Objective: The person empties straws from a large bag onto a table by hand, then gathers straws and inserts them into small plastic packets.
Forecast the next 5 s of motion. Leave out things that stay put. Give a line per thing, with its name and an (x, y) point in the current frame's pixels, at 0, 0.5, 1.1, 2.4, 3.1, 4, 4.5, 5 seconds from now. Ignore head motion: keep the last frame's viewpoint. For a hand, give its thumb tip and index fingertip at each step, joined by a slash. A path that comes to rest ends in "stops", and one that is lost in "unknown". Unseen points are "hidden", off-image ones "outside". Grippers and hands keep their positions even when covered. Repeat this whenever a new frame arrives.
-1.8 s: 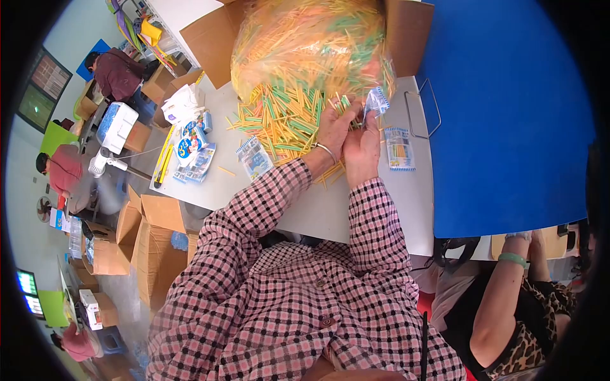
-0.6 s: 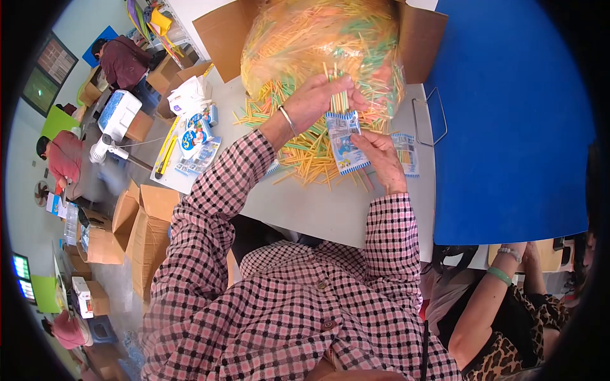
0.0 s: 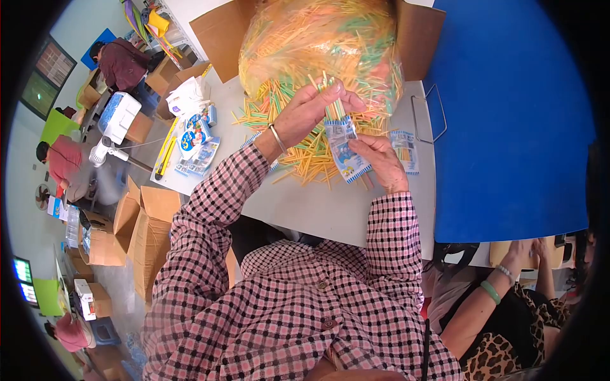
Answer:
blue-striped clear plastic packet: (348, 149) (349, 149) (349, 140) (365, 135) (391, 158) (397, 158) stops
blue-striped clear plastic packet: (255, 145) (255, 145) (255, 145) (255, 145) (258, 157) (290, 152) (371, 121) (372, 122)
bunch of yellow and green straws: (332, 99) (332, 104) (337, 111) (359, 140) hidden hidden hidden hidden
left hand: (336, 82)/(355, 100) (335, 87)/(356, 102) (338, 97)/(350, 96) (370, 121)/(377, 104) (257, 150)/(254, 138) (283, 136)/(286, 128) (297, 117)/(307, 107) (313, 112)/(318, 107)
right hand: (352, 144)/(342, 144) (354, 142)/(345, 143) (355, 137)/(347, 135) (367, 137)/(361, 130) (395, 155)/(406, 143) (300, 144)/(304, 145) (374, 126)/(367, 125) (377, 126)/(370, 128)

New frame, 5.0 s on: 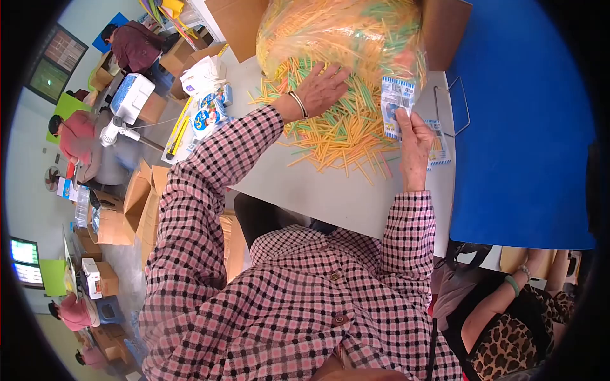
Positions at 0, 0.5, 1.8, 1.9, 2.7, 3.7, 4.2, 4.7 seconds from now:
blue-striped clear plastic packet: (397, 108) (393, 108) (425, 89) (398, 96) (365, 117) (357, 125) (361, 119) (363, 114)
bunch of mostly green straws: hidden (328, 79) (370, 78) (343, 60) (353, 64) (353, 65) (353, 79) (359, 102)
left hand: (334, 95)/(339, 90) (327, 90)/(332, 81) (375, 96)/(361, 112) (360, 66)/(359, 84) (371, 67)/(381, 83) (373, 71)/(384, 85) (366, 70)/(379, 82) (357, 67)/(369, 68)
right hand: (400, 113)/(393, 115) (395, 113)/(388, 111) (427, 97)/(420, 89) (406, 101)/(399, 94) (368, 122)/(360, 116) (363, 128)/(355, 121) (368, 121)/(360, 113) unknown

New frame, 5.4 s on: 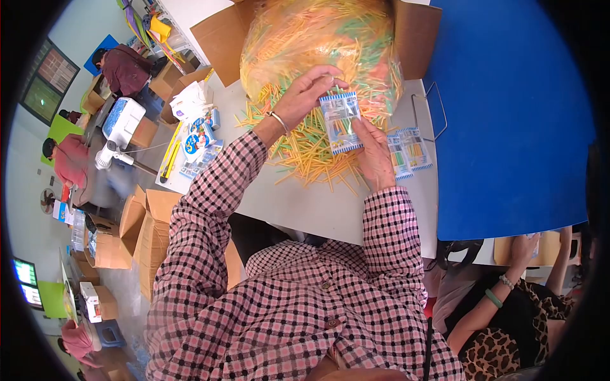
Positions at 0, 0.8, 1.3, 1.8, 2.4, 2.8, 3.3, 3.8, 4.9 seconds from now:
blue-striped clear plastic packet: (342, 123) (346, 122) (348, 120) (346, 124) (412, 150) stops
stack of empty plastic packets: (201, 162) (201, 162) (201, 162) (201, 162) (201, 162) (201, 162) (201, 162) (202, 159) (207, 179)
left hand: (332, 80)/(345, 80) (351, 113)/(357, 85) (349, 119)/(350, 92) (353, 125)/(355, 94) (338, 126)/(342, 103) (315, 148)/(319, 131) (209, 166)/(203, 160) (212, 170)/(202, 168) (194, 185)/(193, 182)
right hand: (355, 124)/(345, 114) (347, 132)/(340, 123) (349, 131)/(342, 124) (347, 136)/(341, 127) (411, 147)/(417, 141) (359, 146)/(364, 141) (346, 140)/(349, 137) stops

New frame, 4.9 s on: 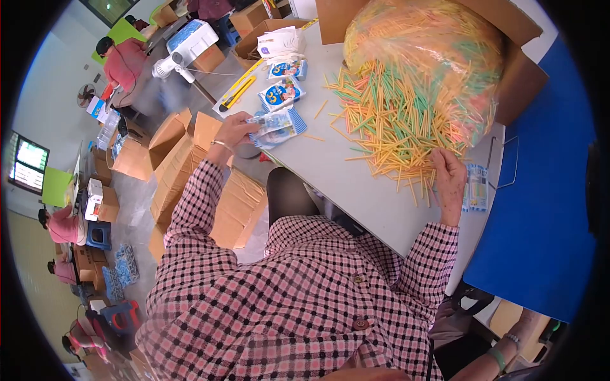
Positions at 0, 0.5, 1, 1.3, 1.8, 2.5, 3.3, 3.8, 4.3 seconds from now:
blue-striped clear plastic packet: hidden hidden hidden hidden (327, 114) (391, 125) (437, 154) stops
stack of empty plastic packets: (276, 127) (290, 139) (306, 117) (307, 117) (307, 122) stops
left hand: (259, 127)/(257, 123) (280, 117)/(285, 111) (316, 91)/(319, 91) (318, 89)/(322, 88) (324, 88)/(320, 86) (314, 93)/(316, 82) (359, 151)/(359, 143) (374, 148)/(377, 141) (374, 145)/(375, 138)
right hand: (435, 153)/(433, 152) (432, 153)/(431, 151) (430, 152)/(429, 151) (421, 150)/(422, 146) (382, 137)/(385, 133) (398, 133)/(395, 131) (438, 156)/(435, 148) stops

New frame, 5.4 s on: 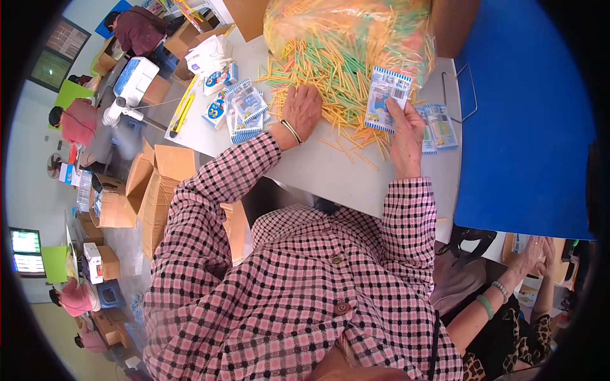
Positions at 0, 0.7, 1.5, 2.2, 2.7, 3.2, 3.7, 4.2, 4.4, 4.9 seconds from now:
blue-striped clear plastic packet: (387, 100) (363, 108) (351, 119) (348, 118) (359, 106) (386, 76) (391, 73) (386, 73) (390, 80) (373, 103)
bunch of orange-yellow straws: (303, 88) (311, 72) (335, 62) (325, 57) (318, 63) (355, 78) (361, 79) (350, 67) (346, 55) (353, 44)
left hand: (313, 109)/(313, 102) (320, 73)/(323, 86) (347, 69)/(357, 81) (335, 56)/(351, 70) (322, 59)/(334, 67) (365, 75)/(370, 75) (367, 70)/(373, 72) (355, 57)/(365, 63) (352, 49)/(362, 55) (362, 33)/(380, 53)
right hand: (391, 102)/(386, 95) (367, 106)/(361, 103) (355, 116)/(349, 116) (355, 113)/(349, 113) (365, 105)/(358, 107) (387, 79)/(375, 70) (392, 79)/(381, 70) (392, 75)/(388, 71) (397, 82)/(392, 77) (381, 100)/(374, 99)

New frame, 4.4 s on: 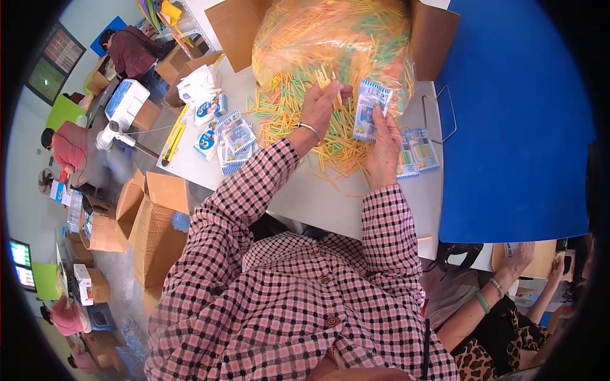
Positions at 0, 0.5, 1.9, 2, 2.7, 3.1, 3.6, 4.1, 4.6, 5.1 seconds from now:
blue-striped clear plastic packet: (372, 110) (356, 134) (353, 140) (353, 141) (349, 144) (348, 130) (353, 126) (358, 125) (352, 129) (358, 124)
bunch of orange-yellow straws: (330, 88) (337, 80) (331, 91) (334, 95) (342, 102) (347, 125) (351, 132) (356, 132) (351, 135) (358, 130)
left hand: (336, 82)/(345, 87) (344, 68)/(362, 86) (344, 85)/(362, 100) (342, 87)/(360, 101) (356, 101)/(360, 103) (341, 86)/(353, 88) (353, 104)/(358, 97) (337, 95)/(340, 90) (356, 114)/(363, 102) (347, 112)/(349, 99)
right hand: (378, 112)/(374, 108) (364, 131)/(357, 130) (359, 137)/(351, 135) (358, 137)/(350, 136) (355, 139)/(348, 137) (356, 128)/(348, 127) (362, 125)/(354, 121) (366, 126)/(359, 120) (369, 124)/(357, 119) (361, 133)/(354, 127)

